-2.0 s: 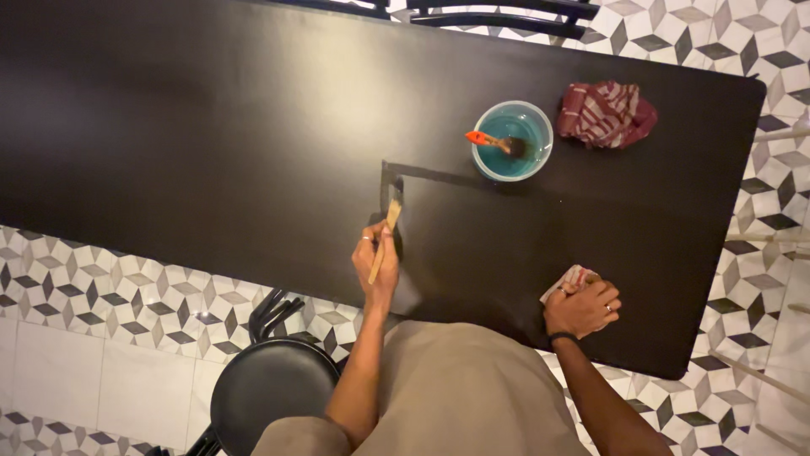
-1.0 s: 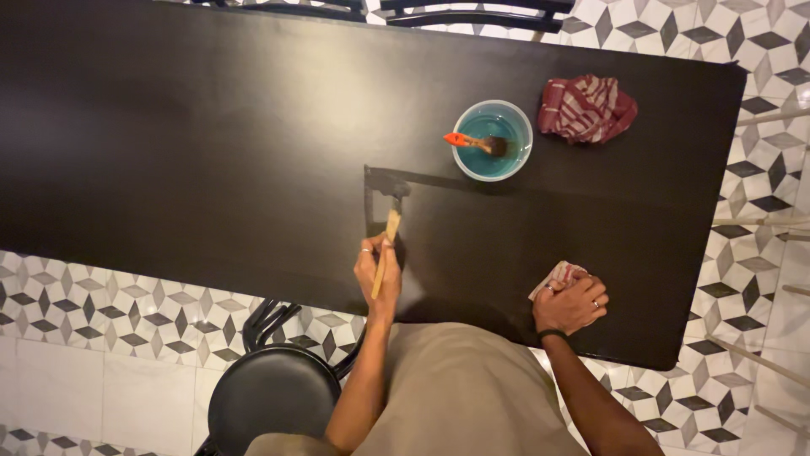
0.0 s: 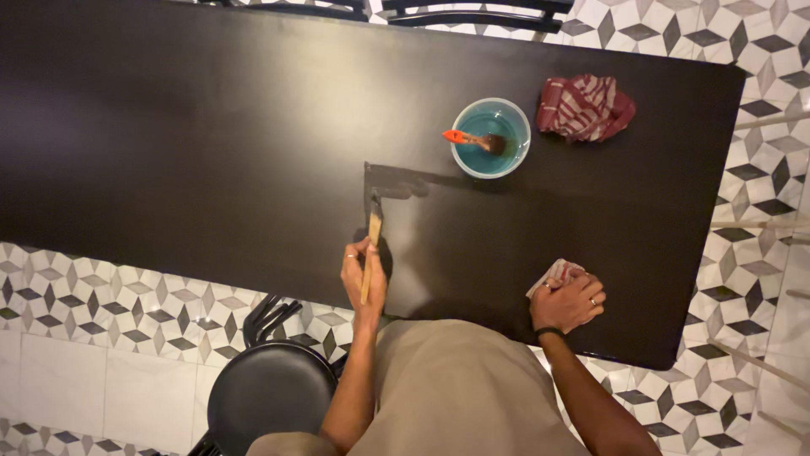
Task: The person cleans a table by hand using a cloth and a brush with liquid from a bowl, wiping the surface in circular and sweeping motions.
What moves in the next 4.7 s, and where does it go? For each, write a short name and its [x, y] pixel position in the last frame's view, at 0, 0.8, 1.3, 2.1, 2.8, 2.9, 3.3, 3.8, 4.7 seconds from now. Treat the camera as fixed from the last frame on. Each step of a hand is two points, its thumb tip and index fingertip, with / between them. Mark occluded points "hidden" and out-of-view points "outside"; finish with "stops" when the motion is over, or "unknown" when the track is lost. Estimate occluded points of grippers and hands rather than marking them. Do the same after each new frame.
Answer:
long wooden-handled paintbrush: [371, 250] [390, 251] [388, 270] [369, 271] [369, 303] [365, 297] [368, 330] [359, 369] [375, 290]
small folded pink-and-white cloth: [558, 284] [558, 280] [561, 289] [541, 291] stops
left hand: [368, 246]/[366, 242] [396, 246]/[396, 241] [395, 265]/[393, 259] [376, 269]/[375, 263] [374, 296]/[376, 293] [363, 302]/[362, 295] [364, 329]/[366, 327] [357, 358]/[361, 354] [377, 292]/[376, 279]
right hand: [554, 283]/[575, 277] [553, 278]/[575, 272] [555, 275]/[566, 267] [527, 278]/[540, 268] stops

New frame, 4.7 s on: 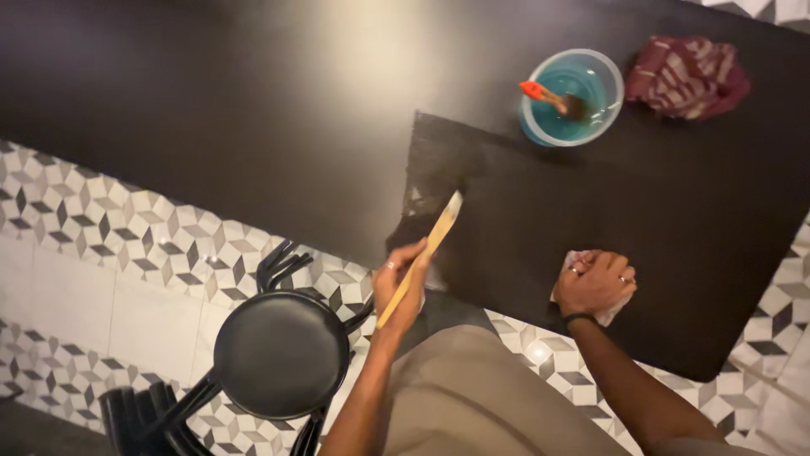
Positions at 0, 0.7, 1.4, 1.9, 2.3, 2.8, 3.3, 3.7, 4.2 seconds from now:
long wooden-handled paintbrush: [421, 255] [536, 171] [425, 224] [481, 224] [473, 224] [501, 229] [495, 218] [535, 223] [547, 231]
left hand: [424, 258]/[424, 243] [551, 162]/[544, 153] [430, 223]/[425, 215] [486, 226]/[482, 217] [477, 218]/[476, 220] [507, 219]/[507, 216] [499, 217]/[499, 210] [540, 225]/[538, 216] [551, 227]/[551, 222]

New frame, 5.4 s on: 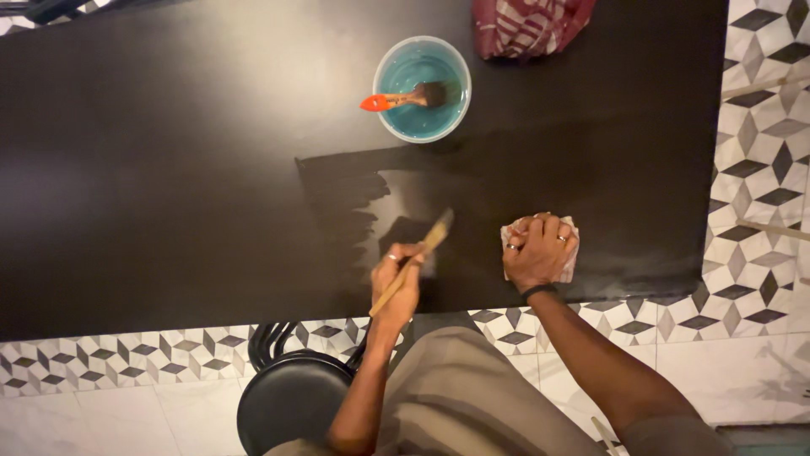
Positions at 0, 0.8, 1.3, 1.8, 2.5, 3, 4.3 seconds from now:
long wooden-handled paintbrush: [413, 262] [418, 260] [419, 259] [350, 245] [395, 244] [401, 240] [426, 251]
small folded pink-and-white cloth: [539, 248] [539, 251] [554, 252] [563, 260] stops
left hand: [418, 257]/[421, 253] [422, 257]/[424, 253] [417, 254]/[416, 244] [350, 244]/[347, 236] [398, 243]/[395, 232] [409, 242]/[410, 232] [423, 246]/[426, 240]
right hand: [516, 238]/[529, 226] [519, 236]/[532, 224] [541, 238]/[551, 230] [549, 246]/[565, 233] stops

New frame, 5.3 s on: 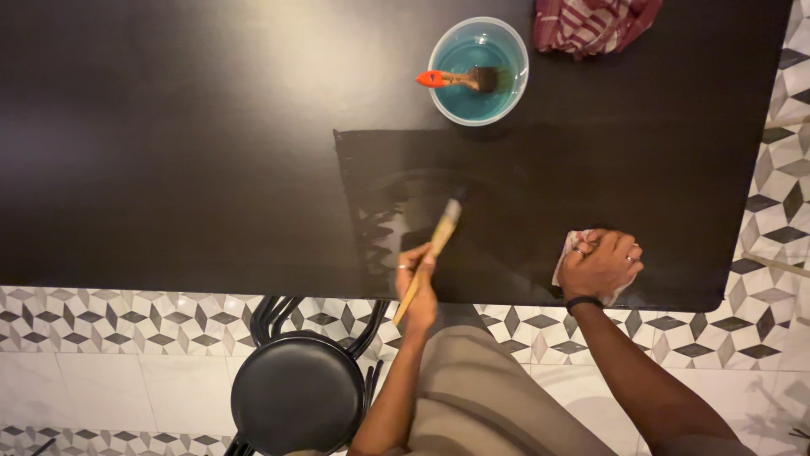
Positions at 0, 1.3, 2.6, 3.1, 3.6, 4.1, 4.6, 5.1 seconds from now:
long wooden-handled paintbrush: [429, 257] [348, 229] [362, 277] [375, 266] [379, 262] [402, 258] [406, 255] [438, 269]
left hand: [431, 256]/[432, 248] [354, 220]/[360, 219] [364, 268]/[372, 264] [376, 259]/[385, 255] [382, 249]/[391, 246] [405, 253]/[412, 252] [414, 251]/[419, 246] [443, 269]/[446, 259]

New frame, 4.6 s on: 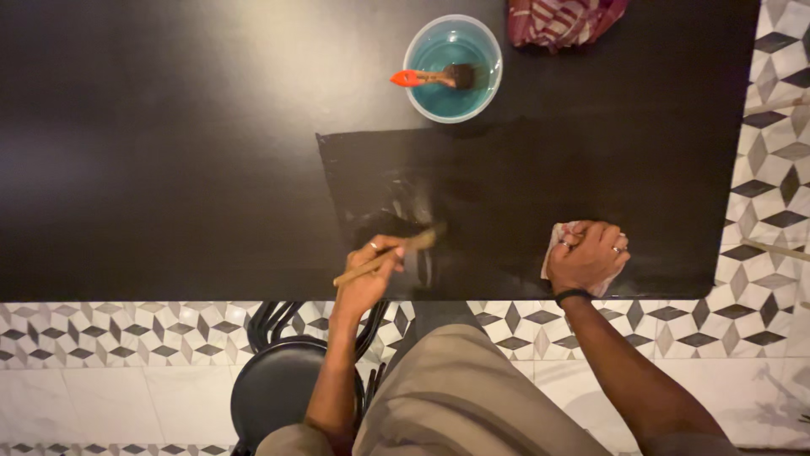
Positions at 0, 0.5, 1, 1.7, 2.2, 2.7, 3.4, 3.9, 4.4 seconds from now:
long wooden-handled paintbrush: [392, 255] [423, 268] [409, 195] [406, 252] [407, 313] [406, 309] [434, 306] [445, 285] [438, 268]
left hand: [400, 251]/[405, 245] [428, 267]/[431, 257] [413, 197]/[411, 184] [407, 251]/[407, 242] [409, 312]/[409, 305] [408, 309]/[407, 301] [436, 294]/[437, 283] [445, 273]/[446, 266] [436, 259]/[438, 254]

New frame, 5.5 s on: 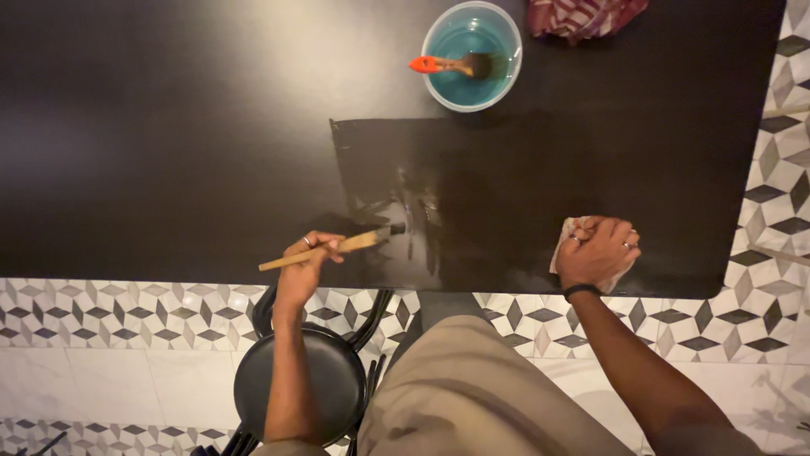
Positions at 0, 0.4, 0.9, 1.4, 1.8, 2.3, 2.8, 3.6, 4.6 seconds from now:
long wooden-handled paintbrush: [334, 248] [306, 241] [292, 239] [309, 247] [308, 209] [445, 212] [334, 201] [515, 193] [356, 200]
left hand: [334, 243]/[343, 242] [310, 237]/[317, 236] [295, 233]/[300, 230] [308, 237]/[316, 232] [307, 206]/[309, 198] [444, 210]/[446, 201] [333, 198]/[334, 191] [520, 193]/[519, 182] [359, 200]/[353, 191]

